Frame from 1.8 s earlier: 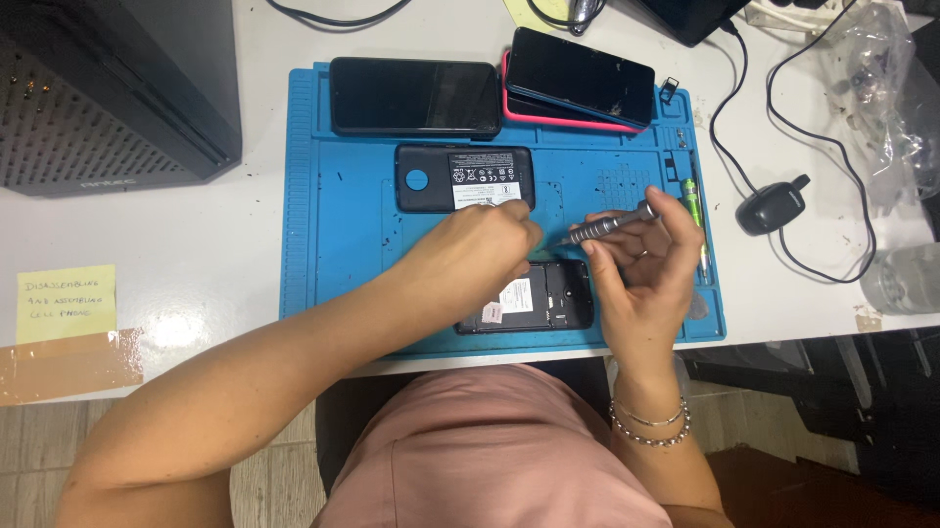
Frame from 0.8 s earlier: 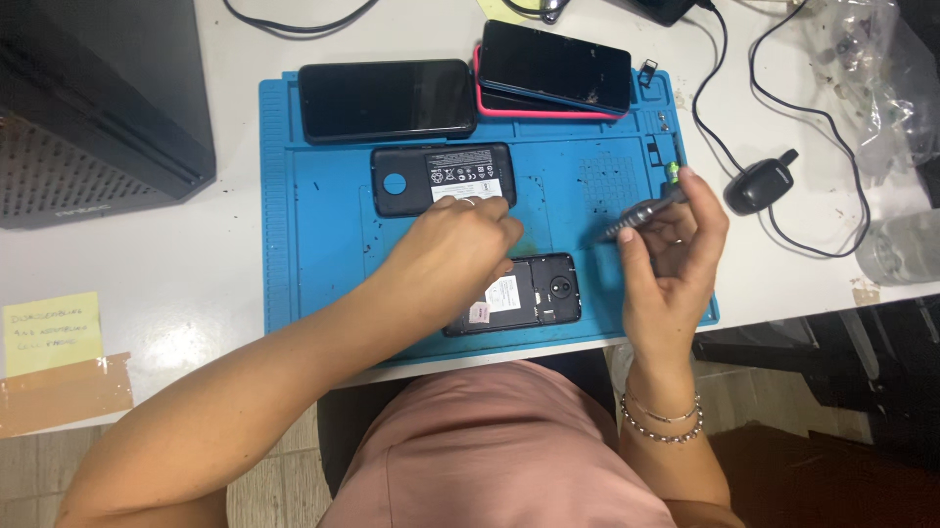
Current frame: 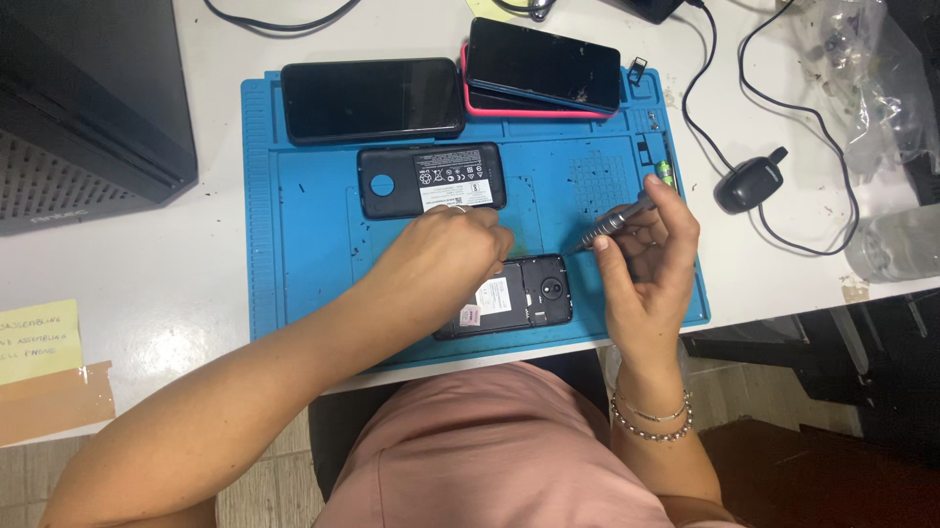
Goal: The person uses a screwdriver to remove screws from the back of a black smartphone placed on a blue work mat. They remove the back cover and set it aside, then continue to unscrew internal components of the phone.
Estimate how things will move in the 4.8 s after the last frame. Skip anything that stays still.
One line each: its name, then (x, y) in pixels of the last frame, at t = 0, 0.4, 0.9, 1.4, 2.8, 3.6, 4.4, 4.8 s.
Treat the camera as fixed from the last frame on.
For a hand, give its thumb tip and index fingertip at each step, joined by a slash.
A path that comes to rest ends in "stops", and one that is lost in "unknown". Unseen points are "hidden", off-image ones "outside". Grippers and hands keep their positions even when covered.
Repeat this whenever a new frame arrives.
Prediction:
right hand: (604, 236)/(651, 182) (593, 239)/(632, 184) (569, 246)/(626, 179) (609, 236)/(637, 183) (627, 239)/(647, 186) (616, 234)/(676, 185) (607, 236)/(662, 184) (605, 239)/(655, 186)

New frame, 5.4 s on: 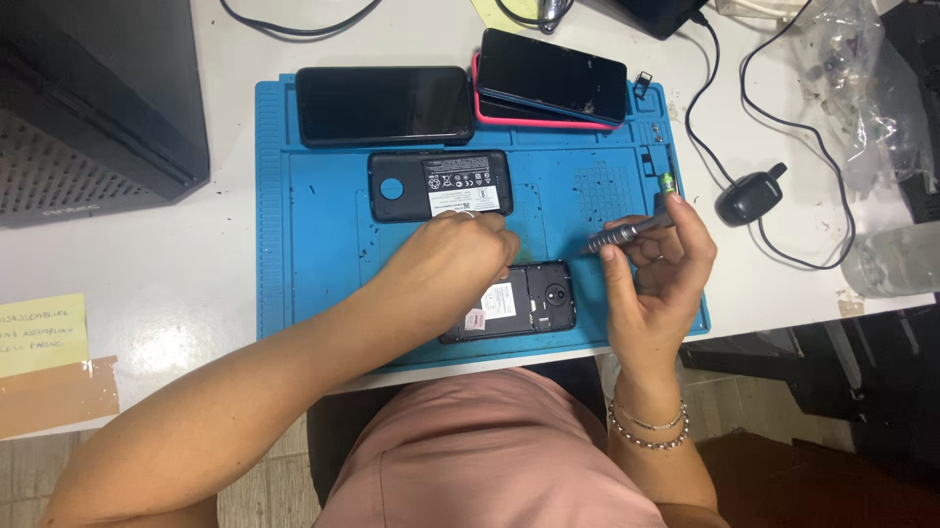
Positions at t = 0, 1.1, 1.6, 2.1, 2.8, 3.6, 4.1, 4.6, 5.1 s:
gray metal precision screwdriver: (623, 233) (587, 214) (573, 209) (583, 208) (608, 272) (568, 278) stops
left hand: (493, 265)/(490, 266) (480, 242)/(484, 245) (495, 241)/(495, 242) (489, 242)/(492, 243) (518, 346)/(523, 269) stops
right hand: (611, 244)/(674, 196) (579, 225)/(644, 178) (562, 223)/(617, 179) (570, 220)/(632, 177) (591, 278)/(663, 232) (564, 296)/(606, 239) (546, 302)/(604, 233) (568, 284)/(599, 231) (574, 282)/(603, 233)

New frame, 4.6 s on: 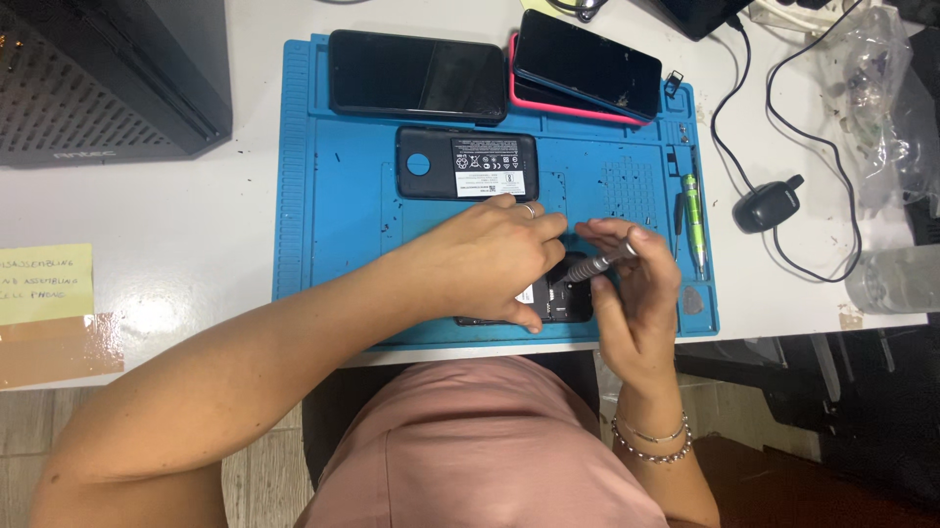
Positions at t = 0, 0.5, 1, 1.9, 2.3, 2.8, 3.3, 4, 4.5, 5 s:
right hand: (594, 274)/(636, 223) (600, 273)/(639, 225) (601, 270)/(644, 226) (577, 277)/(645, 223) (575, 285)/(643, 226) (569, 286)/(628, 231) (583, 281)/(641, 232) (593, 278)/(649, 230) (591, 282)/(645, 235) (580, 284)/(636, 233)

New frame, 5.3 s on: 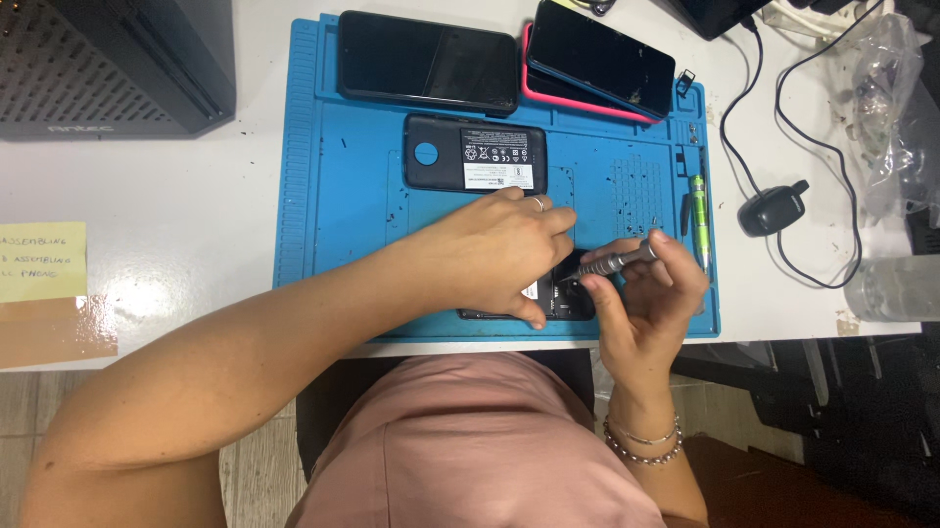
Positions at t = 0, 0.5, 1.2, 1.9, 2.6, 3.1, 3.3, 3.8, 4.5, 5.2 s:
gray metal precision screwdriver: (613, 263) (603, 276) (607, 265) (614, 261) (668, 273) (660, 274) stops
right hand: (595, 276)/(660, 231) (598, 289)/(643, 252) (583, 280)/(658, 229) (598, 274)/(669, 227) (644, 282)/(726, 245) (635, 283)/(712, 248) (636, 283)/(711, 248) (634, 292)/(702, 255) (638, 287)/(697, 246) (635, 289)/(706, 245)

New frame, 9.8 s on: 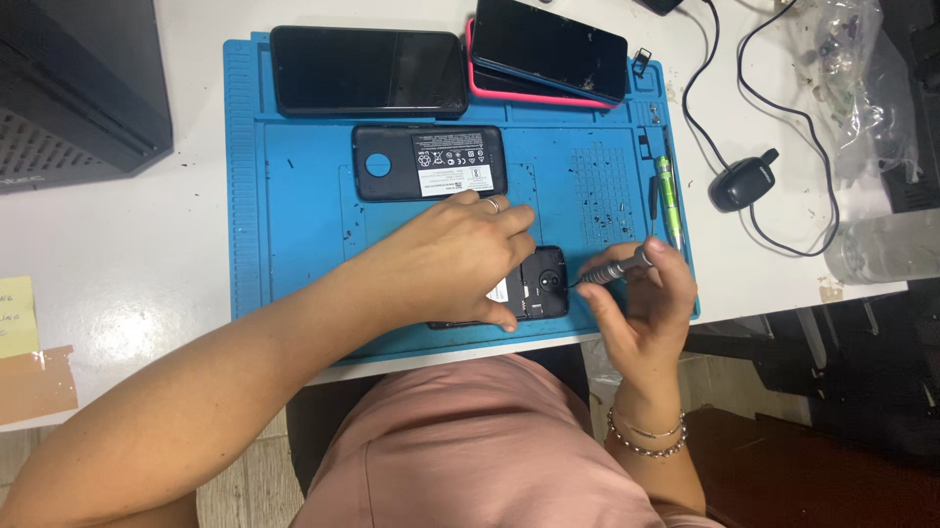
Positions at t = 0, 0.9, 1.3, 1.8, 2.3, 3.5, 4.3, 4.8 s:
gray metal precision screwdriver: (613, 270) (618, 264) (620, 265) (622, 266) (620, 269) (614, 279) (577, 293) (565, 304)
right hand: (587, 288)/(654, 237) (602, 280)/(659, 224) (604, 280)/(665, 225) (603, 280)/(667, 228) (603, 283)/(665, 232) (596, 296)/(661, 249) (558, 312)/(625, 256) (557, 323)/(604, 273)

